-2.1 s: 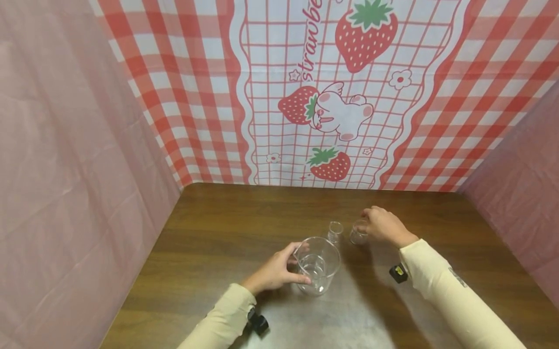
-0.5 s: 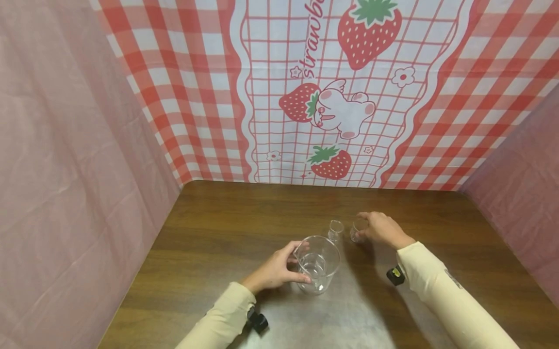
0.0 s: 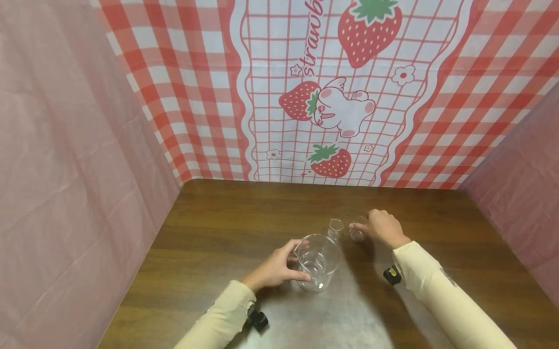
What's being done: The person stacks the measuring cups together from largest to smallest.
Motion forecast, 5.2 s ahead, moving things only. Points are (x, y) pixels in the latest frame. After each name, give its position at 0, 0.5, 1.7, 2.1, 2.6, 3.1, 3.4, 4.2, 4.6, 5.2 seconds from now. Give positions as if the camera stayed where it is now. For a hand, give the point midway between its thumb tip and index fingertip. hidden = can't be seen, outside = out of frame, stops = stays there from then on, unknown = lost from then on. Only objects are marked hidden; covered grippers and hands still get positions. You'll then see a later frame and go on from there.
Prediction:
right hand: (362, 226) (362, 224) (362, 228) (362, 228) (362, 225) (361, 224) (363, 224) (367, 222) (369, 221) (370, 217)

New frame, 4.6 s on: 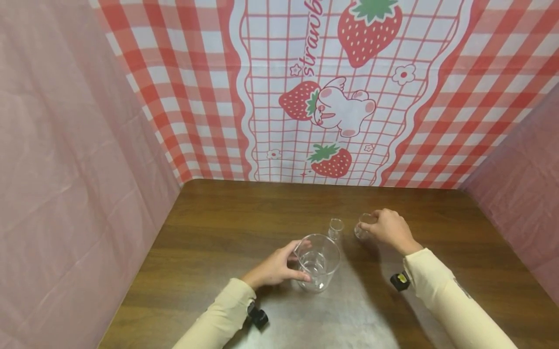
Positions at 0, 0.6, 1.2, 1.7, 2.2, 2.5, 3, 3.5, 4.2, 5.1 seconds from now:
medium clear glass measuring cup: (364, 227) (366, 223) (363, 218) (363, 216) (361, 216) (360, 216) (357, 216) (355, 216) (353, 216) (350, 216)
right hand: (369, 220) (370, 217) (368, 213) (368, 210) (366, 210) (365, 211) (363, 210) (360, 211) (359, 212) (354, 212)

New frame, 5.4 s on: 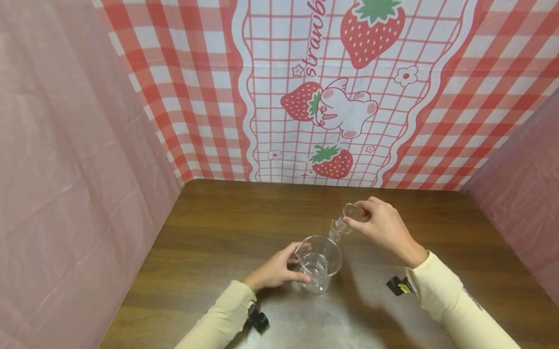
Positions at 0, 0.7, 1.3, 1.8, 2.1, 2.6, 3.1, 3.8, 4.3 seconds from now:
medium clear glass measuring cup: (349, 218) (347, 219) (344, 221) (339, 224) (336, 227) (331, 234) (327, 241) (323, 247) (321, 251)
right hand: (354, 214) (351, 216) (348, 219) (342, 221) (339, 226) (335, 231) (330, 237) (326, 244) (323, 248)

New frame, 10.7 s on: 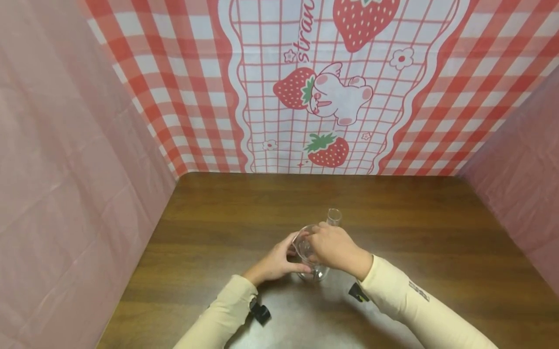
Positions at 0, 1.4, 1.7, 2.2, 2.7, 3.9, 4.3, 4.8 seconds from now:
right hand: (312, 249) (313, 238) (315, 236) (320, 230) (322, 227) (325, 220) (329, 214) (333, 210)

